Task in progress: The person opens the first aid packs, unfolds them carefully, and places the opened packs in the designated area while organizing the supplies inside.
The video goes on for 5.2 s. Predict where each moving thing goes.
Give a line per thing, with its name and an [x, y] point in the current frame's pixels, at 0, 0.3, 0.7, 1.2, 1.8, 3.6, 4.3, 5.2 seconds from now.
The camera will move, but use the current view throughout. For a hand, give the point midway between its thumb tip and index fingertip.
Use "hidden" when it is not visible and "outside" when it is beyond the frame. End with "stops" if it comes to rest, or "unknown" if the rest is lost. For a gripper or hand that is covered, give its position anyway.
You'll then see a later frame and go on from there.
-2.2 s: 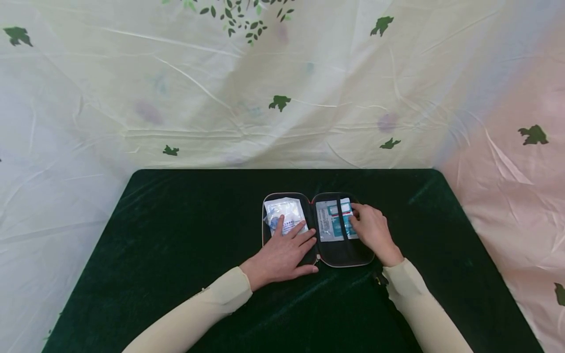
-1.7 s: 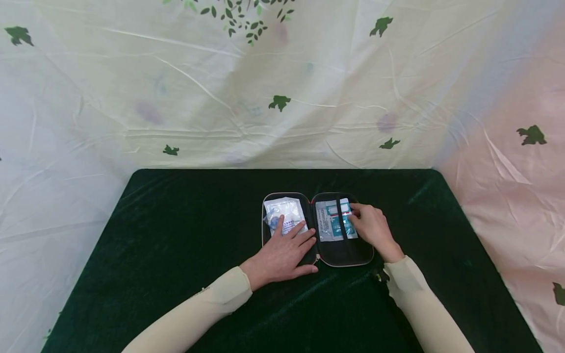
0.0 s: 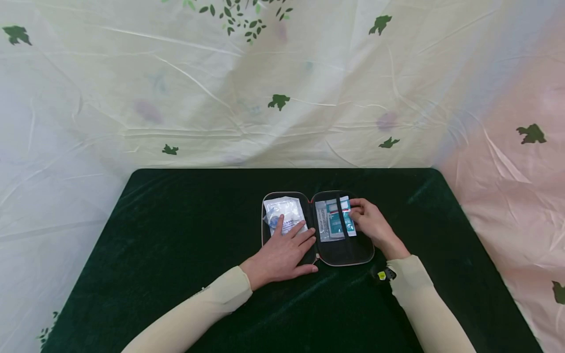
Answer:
teal and white packets: [341, 218] [340, 218] [337, 218] [335, 219] [331, 219] stops
right hand: [350, 205] [348, 206] [347, 207] [346, 209] [346, 209] [343, 213] [345, 210] [329, 215]

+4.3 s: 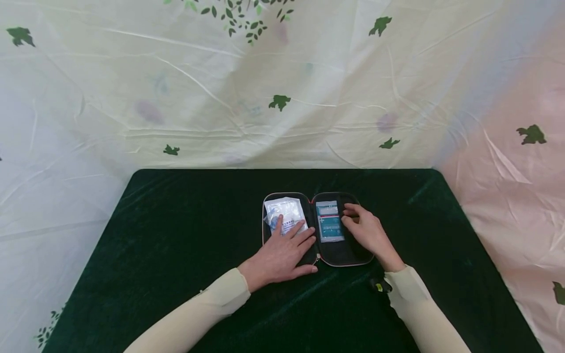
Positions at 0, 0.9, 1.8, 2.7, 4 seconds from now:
left hand: [317, 252] [281, 240] [280, 256] stops
right hand: [345, 210] [330, 215] [302, 230] [294, 239] [300, 236]

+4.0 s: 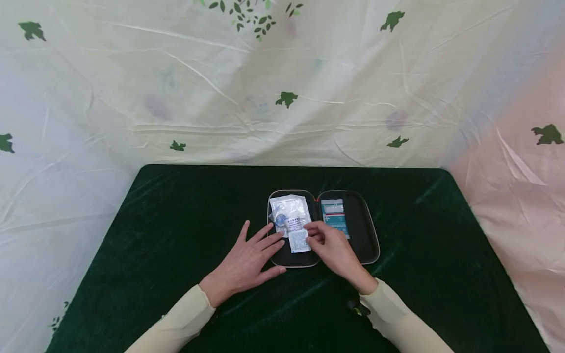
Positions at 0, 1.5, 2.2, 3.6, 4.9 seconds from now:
small white wipe sachet: [299, 241] [337, 234] [357, 236] [364, 245] [359, 248]
left hand: [286, 256] [314, 272] unknown
right hand: [305, 234] [346, 226] [367, 227] [370, 236] [365, 239]

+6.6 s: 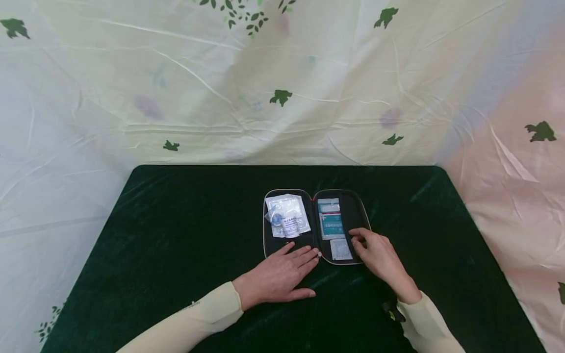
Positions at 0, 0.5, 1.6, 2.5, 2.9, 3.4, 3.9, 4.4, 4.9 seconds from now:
right hand: [352, 237] [350, 235] [343, 225] [304, 217] [291, 214] [287, 217] [292, 215] [298, 215] [299, 215]

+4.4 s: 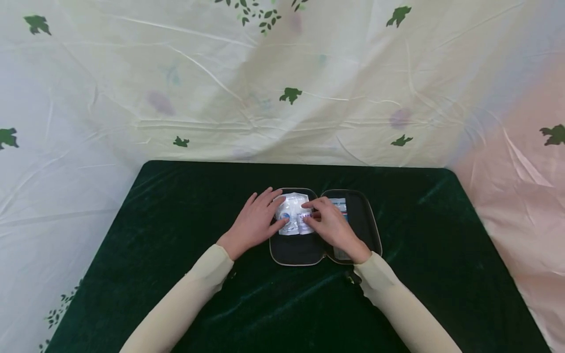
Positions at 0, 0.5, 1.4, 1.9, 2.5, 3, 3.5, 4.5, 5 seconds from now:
large white foil packet: [293, 210] [294, 209] [295, 196] stops
small gauze packet with blue print: [304, 224] [305, 224] [305, 224] [306, 223] [305, 223] [307, 222] [308, 229] [309, 235] [309, 238]
blue tape roll in clear wrapper: [284, 218] [284, 219] [286, 204] stops
left hand: [288, 211] [286, 195] [287, 177] [293, 194] [298, 239] [302, 233] [302, 234] stops
right hand: [304, 213] [305, 214] [306, 214] [305, 213] [305, 211] [305, 215] [308, 223] [312, 242] [313, 245]

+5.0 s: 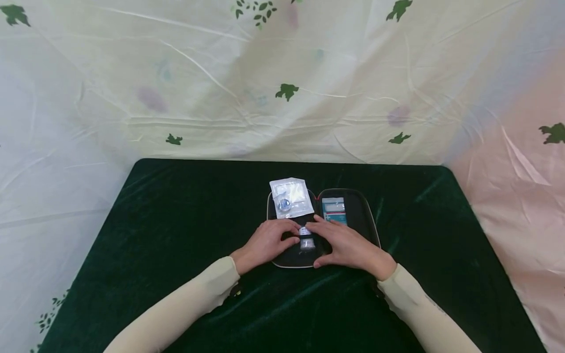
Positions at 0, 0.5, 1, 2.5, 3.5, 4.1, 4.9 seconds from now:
small gauze packet with blue print: [306, 238] [307, 243] [307, 245] [306, 250] stops
blue tape roll in clear wrapper: [284, 205] [284, 205] [284, 205] [283, 204] [284, 209] [285, 217] [284, 227]
left hand: [301, 238] [302, 250] [302, 251] [286, 205] [285, 201] [288, 210] [284, 219]
right hand: [310, 245] [310, 246] [310, 248] [303, 239] stops

